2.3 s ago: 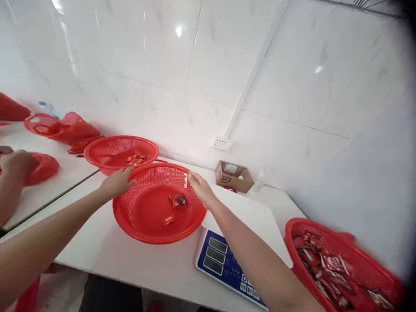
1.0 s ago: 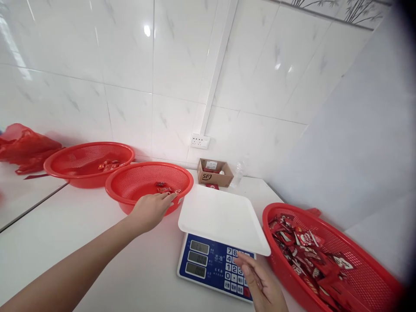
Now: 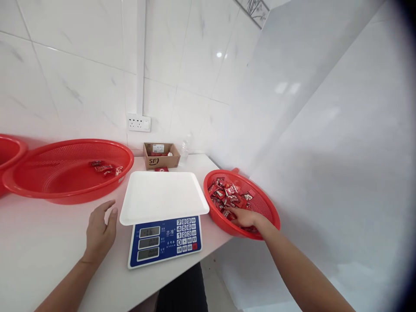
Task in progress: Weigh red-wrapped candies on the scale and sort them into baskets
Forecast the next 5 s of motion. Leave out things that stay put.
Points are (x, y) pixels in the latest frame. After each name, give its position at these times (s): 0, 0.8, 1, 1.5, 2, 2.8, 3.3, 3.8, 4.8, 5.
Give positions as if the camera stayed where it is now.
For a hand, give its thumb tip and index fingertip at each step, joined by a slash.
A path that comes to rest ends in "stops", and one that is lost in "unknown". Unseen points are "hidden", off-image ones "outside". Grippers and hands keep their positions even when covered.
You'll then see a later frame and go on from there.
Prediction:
left hand: (115, 209)/(115, 202) (116, 209)/(118, 205) (115, 208)/(118, 205) (116, 208)/(119, 206) (116, 208)/(119, 207) (117, 209)/(121, 208) (118, 209)/(121, 209) stops
right hand: (228, 209)/(227, 206) (215, 200)/(216, 197) (218, 193)/(219, 191) (225, 187)/(227, 184) (224, 187)/(226, 185) (218, 196)/(217, 190) (212, 196)/(212, 193) (216, 192)/(218, 187) (208, 202)/(208, 198) (207, 201)/(207, 197)

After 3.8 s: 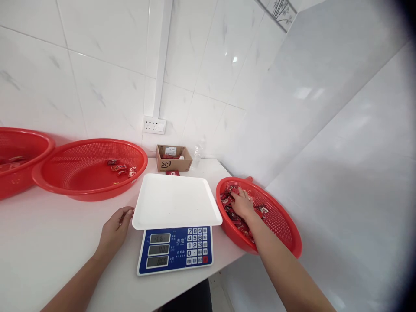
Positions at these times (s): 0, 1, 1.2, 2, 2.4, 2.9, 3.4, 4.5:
small dark red candy: hidden hidden hidden (230, 189) (167, 207) (167, 207) (174, 209) (171, 205)
left hand: (132, 211)/(134, 211) (133, 212)/(136, 212) (133, 212)/(135, 212) (132, 212)/(135, 213) (129, 211)/(132, 212) (130, 207)/(133, 206) (167, 204)/(171, 208) (173, 211)/(176, 200)
right hand: (229, 201)/(230, 196) (220, 211)/(219, 207) (219, 210)/(218, 205) (223, 187)/(224, 184) (187, 192)/(187, 187) (198, 216)/(190, 205) (207, 233)/(200, 222) (246, 237)/(235, 223)

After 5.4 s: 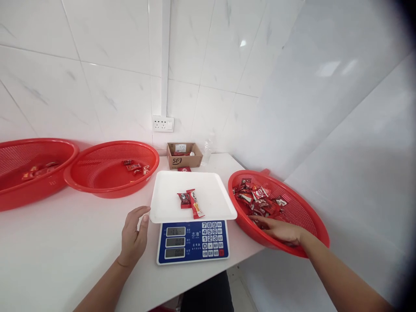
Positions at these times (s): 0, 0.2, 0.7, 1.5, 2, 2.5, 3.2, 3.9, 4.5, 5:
wide red candy packet: hidden hidden hidden (210, 197) (210, 194) (199, 207) stops
small orange-red candy: hidden hidden hidden (204, 184) (197, 192) stops
small orange-red candy: hidden hidden hidden hidden hidden (215, 187) (205, 194) stops
right hand: (258, 232)/(246, 217) (257, 231)/(245, 217) (253, 229)/(248, 225) (205, 182)/(205, 181) (207, 180)/(207, 178) (204, 184)/(204, 179) (203, 185)/(201, 180) (181, 210)/(180, 193) (215, 191)/(214, 177) (249, 220)/(238, 214)

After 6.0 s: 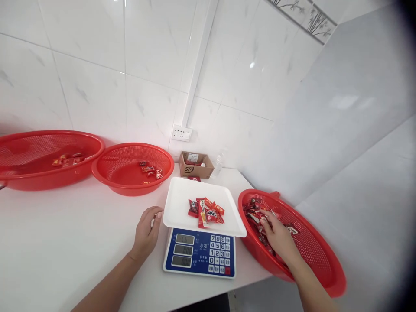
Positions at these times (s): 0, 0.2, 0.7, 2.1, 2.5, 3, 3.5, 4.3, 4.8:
small orange-red candy: (209, 203) (209, 203) (209, 203) (209, 203) (209, 203) (209, 203) (209, 203) (211, 202) (218, 198)
small orange-red candy: (219, 209) (219, 209) (219, 209) (223, 205) (225, 204) (225, 202) (229, 202) (226, 203) (224, 204)
right hand: (262, 219)/(258, 212) (248, 216)/(243, 207) (246, 211)/(243, 204) (219, 205)/(220, 202) (219, 203)/(219, 201) (225, 199)/(220, 201) (226, 200)/(224, 202) (206, 199)/(207, 196) (213, 198)/(213, 199)

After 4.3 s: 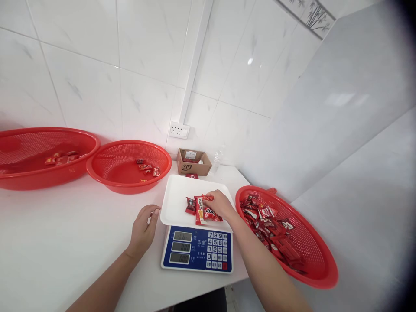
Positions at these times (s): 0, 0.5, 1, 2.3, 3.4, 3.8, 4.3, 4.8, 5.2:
small orange-red candy: (208, 198) (215, 195) (218, 215) (198, 258) (203, 274) (214, 276) (205, 275) (204, 272) (205, 269)
small orange-red candy: (222, 200) (221, 201) (226, 213) (212, 267) (225, 286) (229, 283) stops
left hand: (157, 210)/(161, 210) (157, 211)/(161, 211) (157, 211)/(160, 211) (208, 257)/(194, 270) (218, 268)/(201, 285) (218, 263)/(199, 285) (224, 280)/(199, 287) (214, 269)/(198, 285) (216, 267)/(198, 287)
right hand: (203, 196)/(203, 193) (209, 194)/(209, 195) (220, 207)/(210, 213) (196, 262)/(195, 257) (210, 287)/(216, 291) (217, 284)/(215, 285) (218, 272)/(218, 285) (218, 274)/(208, 277) (213, 272)/(208, 281)

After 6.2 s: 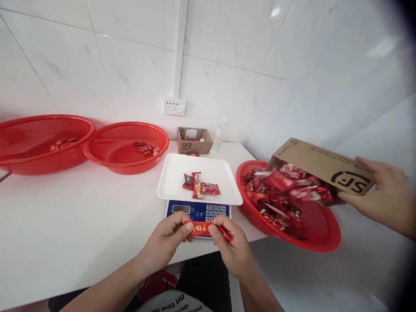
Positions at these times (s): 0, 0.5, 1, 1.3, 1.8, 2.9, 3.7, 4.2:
round red plastic basket: (127, 147) (127, 147) (127, 147) (127, 147) (127, 147) (127, 147) (127, 154) (74, 223)
wide red candy packet: (210, 188) (210, 188) (210, 188) (210, 188) (208, 186) (213, 180) (186, 180) (186, 180)
small orange-red candy: (200, 229) (214, 194) (207, 176) (207, 176) (215, 178) hidden (205, 189) (205, 189)
small orange-red candy: (225, 234) (234, 205) (231, 192) (256, 203) (260, 205) (259, 206) stops
left hand: (195, 222)/(189, 235) (185, 208)/(184, 213) (185, 202)/(188, 201) (209, 193)/(206, 175) (214, 192)/(216, 175) (218, 189)/(218, 179) (135, 166)/(135, 162) (94, 199)/(97, 185)
right hand: (211, 224)/(212, 235) (223, 195)/(220, 201) (225, 187)/(221, 183) (251, 197)/(246, 191) (254, 198)/(249, 194) (254, 200)/(248, 196) (252, 202)/(248, 197) (250, 202)/(248, 198)

